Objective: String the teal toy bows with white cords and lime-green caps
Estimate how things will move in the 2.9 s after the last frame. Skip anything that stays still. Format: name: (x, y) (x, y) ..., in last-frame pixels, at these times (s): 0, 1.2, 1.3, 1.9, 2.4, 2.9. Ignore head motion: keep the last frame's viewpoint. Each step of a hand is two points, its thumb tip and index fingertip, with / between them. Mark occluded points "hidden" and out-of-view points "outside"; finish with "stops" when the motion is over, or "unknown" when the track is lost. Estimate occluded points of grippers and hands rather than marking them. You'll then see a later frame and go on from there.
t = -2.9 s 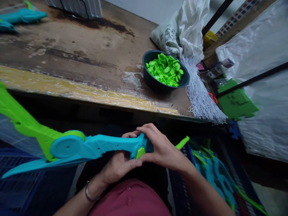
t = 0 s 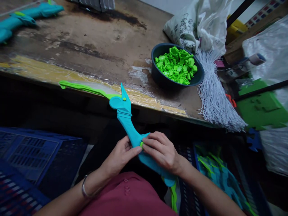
teal toy bow with green tips: (140, 146) (144, 148) (143, 147) (138, 151) (123, 151) (133, 149)
lime-green cap: hidden hidden hidden hidden (128, 147) (133, 153)
lime-green cap: (142, 145) (146, 149) (145, 150) (139, 155) hidden hidden
left hand: (143, 147)/(142, 139) (146, 151)/(144, 144) (145, 150)/(143, 142) (137, 152)/(137, 146) (122, 139)/(125, 139) (133, 141)/(140, 134)
right hand: (147, 152)/(140, 149) (145, 154)/(144, 144) (146, 151)/(145, 143) (147, 149)/(147, 146) (204, 108)/(203, 107) (186, 120)/(182, 118)

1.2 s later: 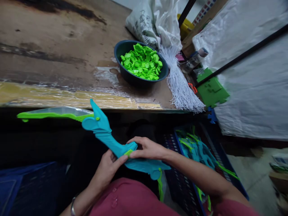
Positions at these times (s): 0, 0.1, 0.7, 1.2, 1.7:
teal toy bow with green tips: (126, 152) (125, 152) (119, 158) (102, 164) (113, 158)
lime-green cap: hidden hidden hidden (107, 158) (114, 162)
lime-green cap: (128, 153) (127, 154) (121, 162) hidden hidden
left hand: (128, 154)/(126, 148) (127, 154)/(125, 146) (119, 160)/(119, 153) (97, 152)/(102, 150) (112, 150)/(118, 139)
right hand: (128, 158)/(126, 148) (128, 155)/(127, 147) (127, 153)/(127, 150) (173, 99)/(173, 98) (160, 113)/(156, 112)

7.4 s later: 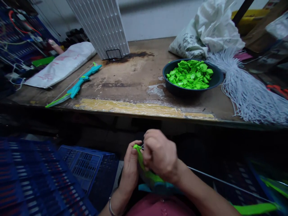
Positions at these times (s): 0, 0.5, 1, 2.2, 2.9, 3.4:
teal toy bow with green tips: (173, 190) (179, 192) (177, 193) (177, 194) (172, 195) (172, 195)
white cord: (207, 175) (201, 174) (203, 178) (202, 176) (199, 174) (199, 174)
left hand: (135, 148)/(139, 141) (141, 148)/(141, 151) (140, 152)/(143, 154) (141, 150)/(140, 155) stops
right hand: (147, 143)/(143, 148) (150, 148)/(147, 151) (139, 153)/(146, 154) (145, 149)/(142, 151) (142, 151)/(141, 156) (149, 147)/(147, 152)

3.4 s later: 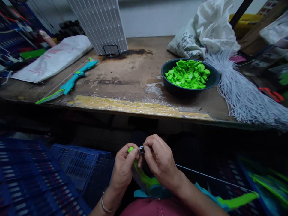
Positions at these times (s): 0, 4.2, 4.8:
teal toy bow with green tips: (169, 193) (130, 164) (121, 164)
white cord: (196, 172) (98, 162) (59, 181)
right hand: (147, 146)/(145, 151) (172, 207)/(169, 176) (182, 158)/(166, 125)

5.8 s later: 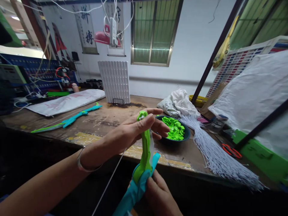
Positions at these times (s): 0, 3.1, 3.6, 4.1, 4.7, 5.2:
teal toy bow with green tips: (128, 201) (86, 117) stops
teal toy bow with green tips: hidden hidden outside (99, 132) (103, 151) (100, 171)

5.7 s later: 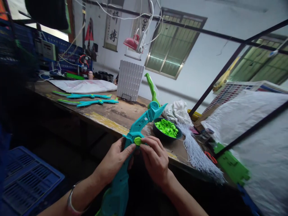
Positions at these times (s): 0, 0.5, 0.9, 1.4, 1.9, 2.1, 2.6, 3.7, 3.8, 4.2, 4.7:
teal toy bow with green tips: (133, 141) (147, 148) (143, 141) (138, 127) (135, 116) (133, 113) (139, 122) (142, 124) (142, 124) (143, 123) (144, 125)
lime-green cap: (138, 141) (152, 149) (147, 144) hidden hidden hidden hidden hidden hidden hidden hidden
lime-green cap: hidden hidden hidden hidden hidden hidden (144, 120) (142, 125) (142, 125) (143, 125) (145, 127)
left hand: (138, 143)/(136, 147) (154, 151)/(147, 153) (147, 145)/(143, 146) unknown
right hand: (144, 147)/(138, 147) (158, 160)/(152, 155) (148, 147)/(148, 144) (163, 124)/(161, 126) (164, 125)/(164, 126) (166, 121)/(164, 121) (146, 122)/(144, 122) (145, 130)/(143, 123) (146, 129)/(143, 123) (146, 127)/(144, 121) (147, 127)/(151, 117)

